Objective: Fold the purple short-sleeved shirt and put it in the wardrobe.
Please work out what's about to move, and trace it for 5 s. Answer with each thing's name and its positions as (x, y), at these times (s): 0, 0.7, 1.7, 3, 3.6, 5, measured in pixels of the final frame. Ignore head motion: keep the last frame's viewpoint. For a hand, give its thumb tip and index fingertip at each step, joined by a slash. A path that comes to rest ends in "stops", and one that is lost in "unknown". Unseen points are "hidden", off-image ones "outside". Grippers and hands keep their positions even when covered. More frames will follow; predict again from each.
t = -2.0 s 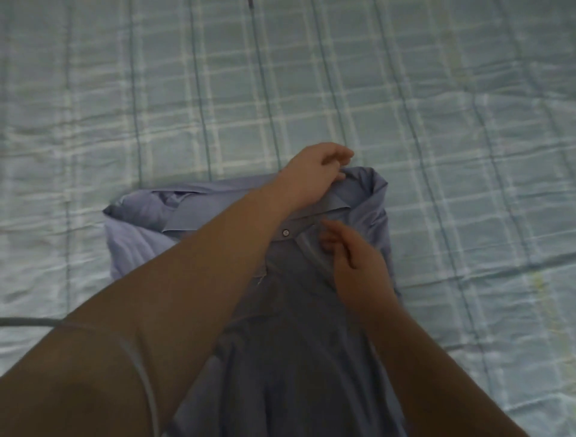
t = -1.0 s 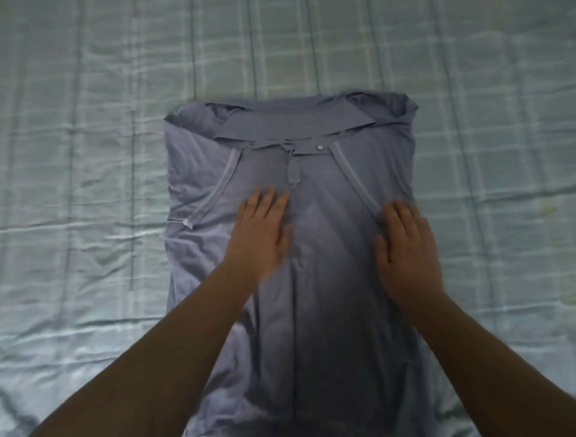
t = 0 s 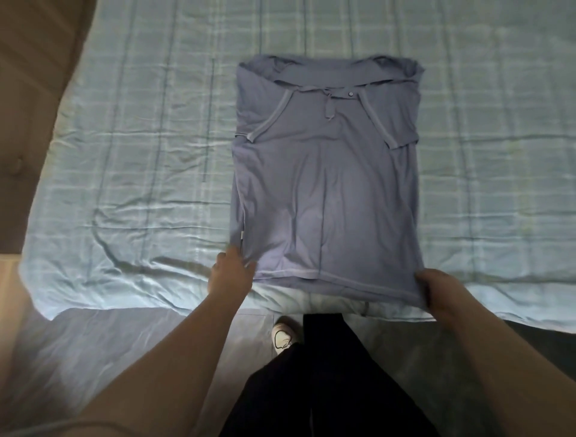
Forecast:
purple short-sleeved shirt: (328, 178) (333, 190) (341, 188) (334, 131) (335, 115) (335, 115)
left hand: (252, 264)/(236, 256) (222, 298)/(221, 287) (216, 256)/(218, 246) (251, 96)/(240, 72) (301, 96)/(299, 81) (399, 89)/(396, 82)
right hand: (414, 277)/(409, 277) (455, 295)/(447, 292) (482, 253)/(485, 239) (417, 78)/(412, 73) (377, 85)/(382, 74) (422, 141)/(429, 131)

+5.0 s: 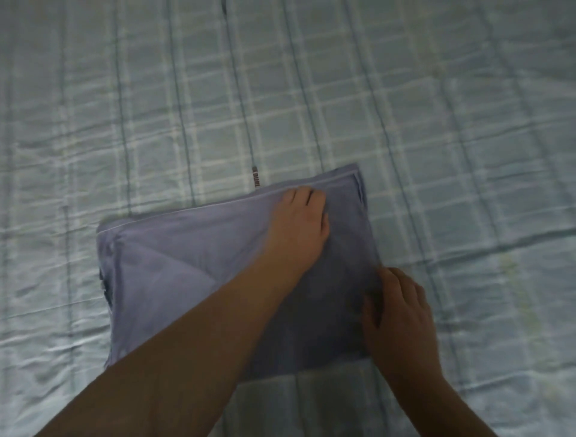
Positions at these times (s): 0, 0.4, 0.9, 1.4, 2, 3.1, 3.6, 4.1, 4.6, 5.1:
purple short-sleeved shirt: (236, 268) (242, 264) (218, 270) (164, 295) (158, 303) (177, 290) (177, 290) (173, 294) (197, 367) (149, 369)
left hand: (321, 216)/(316, 202) (382, 207)/(347, 178) (336, 198)/(331, 182) (150, 219)/(148, 181) (96, 249)/(108, 229) (132, 328)/(127, 290) (157, 399)/(142, 345) (115, 391)/(135, 348) outside/(166, 436) (90, 414)/(81, 417)
right hand: (370, 300)/(378, 274) (368, 323)/(385, 319) (347, 338)/(357, 336) (128, 388)/(129, 370) (108, 418)/(106, 375) (178, 314)/(185, 277) (221, 389)/(216, 336) (230, 368)/(217, 334) outside/(255, 428) (230, 377)/(224, 381)

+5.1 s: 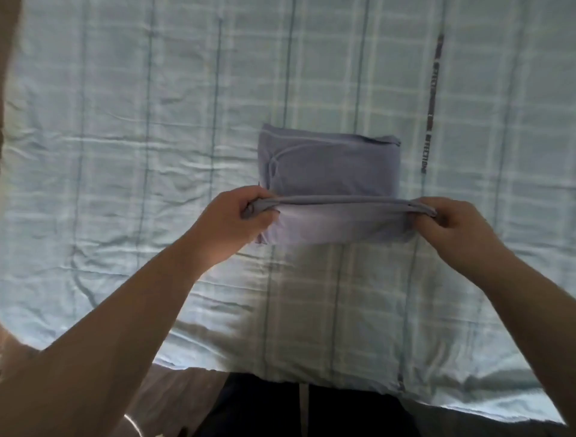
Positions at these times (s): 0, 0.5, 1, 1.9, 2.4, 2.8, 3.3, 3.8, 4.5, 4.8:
purple short-sleeved shirt: (331, 191) (335, 173) (331, 174) (338, 175) hidden hidden hidden hidden hidden hidden
left hand: (276, 211)/(283, 206) (281, 118)/(269, 109) (311, 180)/(305, 146) (279, 147)/(280, 160) unknown
right hand: (414, 216)/(398, 221) (404, 142)/(408, 145) (349, 179)/(362, 145) (402, 156)/(392, 161) unknown

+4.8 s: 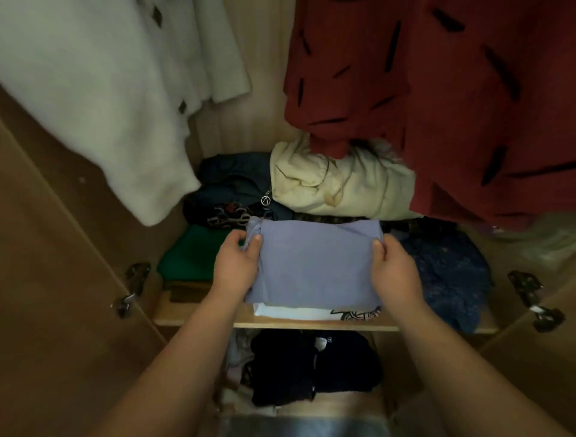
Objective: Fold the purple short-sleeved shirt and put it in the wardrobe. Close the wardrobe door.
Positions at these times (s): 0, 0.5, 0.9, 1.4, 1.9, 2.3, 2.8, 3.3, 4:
wooden wardrobe door (right-hinged): (536, 378) (536, 378) (536, 378) (536, 378) (536, 378) (536, 378) outside (524, 265) (490, 219)
left hand: (257, 233)/(254, 242) (269, 240)/(257, 241) (314, 274)/(308, 247) (315, 267)/(305, 246) outside outside outside (343, 432)/(328, 369) (285, 370)/(272, 327)
right hand: (376, 240)/(373, 251) (368, 249)/(379, 257) (333, 268)/(338, 248) (348, 269)/(354, 248) outside outside outside outside/(441, 425) (350, 356)/(372, 295)

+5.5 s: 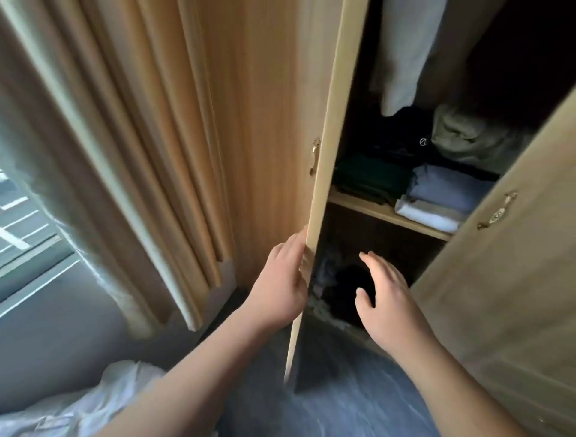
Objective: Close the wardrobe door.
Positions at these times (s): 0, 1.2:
wooden wardrobe door (left-hinged): (324, 162) (415, 109)
left hand: (301, 277)/(316, 232) (460, 218)/(480, 173)
right hand: (358, 288)/(361, 252) (500, 211)/(506, 176)

